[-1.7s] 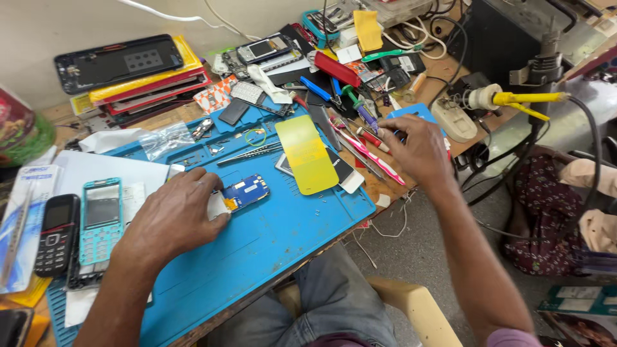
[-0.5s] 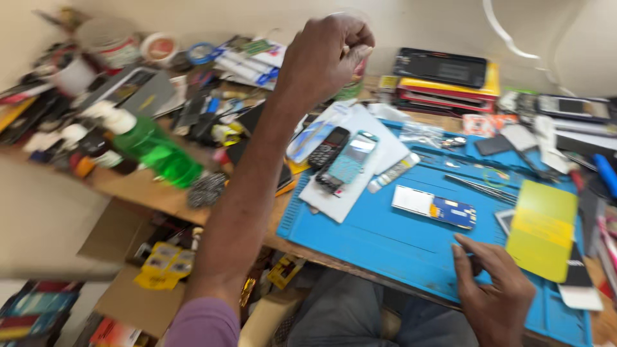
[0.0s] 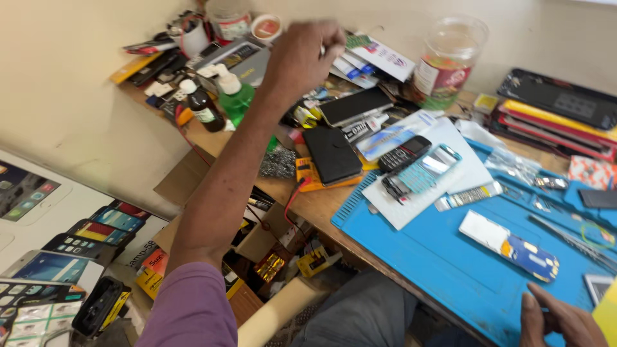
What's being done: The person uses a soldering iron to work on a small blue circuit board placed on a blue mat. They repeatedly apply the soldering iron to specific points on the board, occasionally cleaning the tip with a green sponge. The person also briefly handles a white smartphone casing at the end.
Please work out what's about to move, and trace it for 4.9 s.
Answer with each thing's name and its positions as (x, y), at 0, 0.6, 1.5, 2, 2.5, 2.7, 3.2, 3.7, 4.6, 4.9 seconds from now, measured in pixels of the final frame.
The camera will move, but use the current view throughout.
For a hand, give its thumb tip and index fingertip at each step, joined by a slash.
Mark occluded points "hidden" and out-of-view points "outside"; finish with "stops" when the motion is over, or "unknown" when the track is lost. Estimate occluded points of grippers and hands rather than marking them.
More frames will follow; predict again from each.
blue phone circuit board with screen: (508, 246) (508, 246) (508, 246) (508, 246) (508, 246) (508, 246) (517, 267) (521, 267) (515, 267) (523, 273)
crumpled white tissue: outside outside outside outside outside outside (540, 259) (521, 258) (527, 295) (516, 315)
left hand: (341, 52)/(338, 49) (498, 147)/(499, 135) (527, 180)/(529, 163) (539, 179)/(538, 161) (606, 231)/outside (528, 273)/(557, 236) (511, 269)/(536, 247) (508, 268)/(531, 246) (503, 270)/(534, 241) (493, 263)/(535, 242)
right hand: (528, 299)/(537, 287) outside outside outside outside outside (568, 296)/(565, 274) (535, 299)/(536, 266) (544, 333)/(539, 300) outside/(540, 333)

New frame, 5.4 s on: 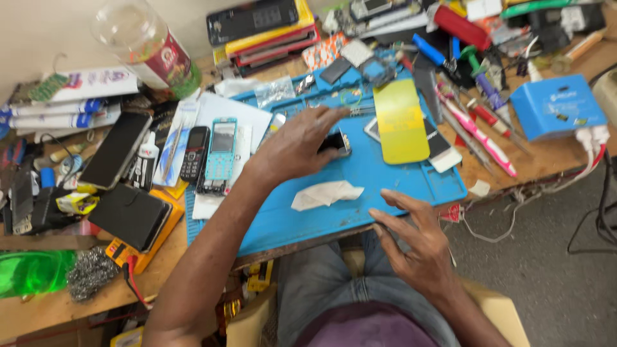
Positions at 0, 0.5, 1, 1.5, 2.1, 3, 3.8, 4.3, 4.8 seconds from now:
blue phone circuit board with screen: (323, 146) (322, 122) (306, 105) (304, 98) (302, 100) (317, 111) (310, 111) (305, 111) (290, 103)
black Karbonn phone battery: (435, 142) (435, 142) (435, 142) (435, 142) (495, 88) (336, 96) (305, 115) (301, 116) (291, 110)
left hand: (338, 157)/(343, 110) (322, 142)/(318, 117) (290, 95)/(305, 88) (280, 88)/(304, 75) (279, 86)/(305, 83) (287, 90)/(323, 91) (267, 91)/(320, 92) (266, 92)/(316, 91) (238, 98)/(293, 74)
right hand: (379, 229)/(375, 210) (449, 187)/(456, 170) (442, 158)/(434, 128) (440, 146)/(417, 92) (453, 114)/(441, 58) (348, 94)/(349, 70) (319, 108)/(308, 90) (310, 137)/(302, 97) (302, 140)/(295, 107)

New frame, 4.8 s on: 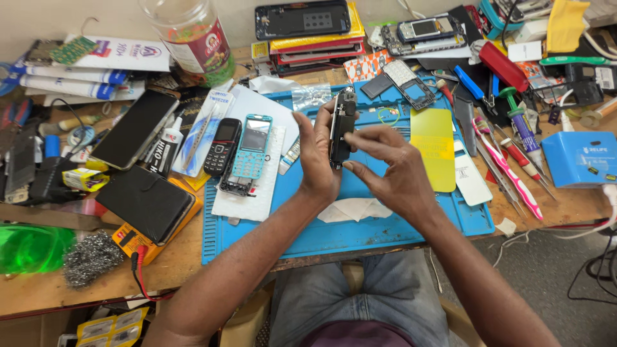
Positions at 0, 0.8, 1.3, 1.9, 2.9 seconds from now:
blue phone circuit board with screen: (341, 127) (373, 109) (372, 114) (363, 107) (368, 114)
left hand: (292, 112)/(348, 99) (372, 130)/(363, 81) (373, 129)/(367, 92) (368, 124)/(360, 90) (363, 134)/(357, 101)
right hand: (347, 167)/(348, 133) (384, 140)/(381, 116) (377, 136)/(375, 116) (370, 149)/(380, 104) (379, 137)/(374, 127)

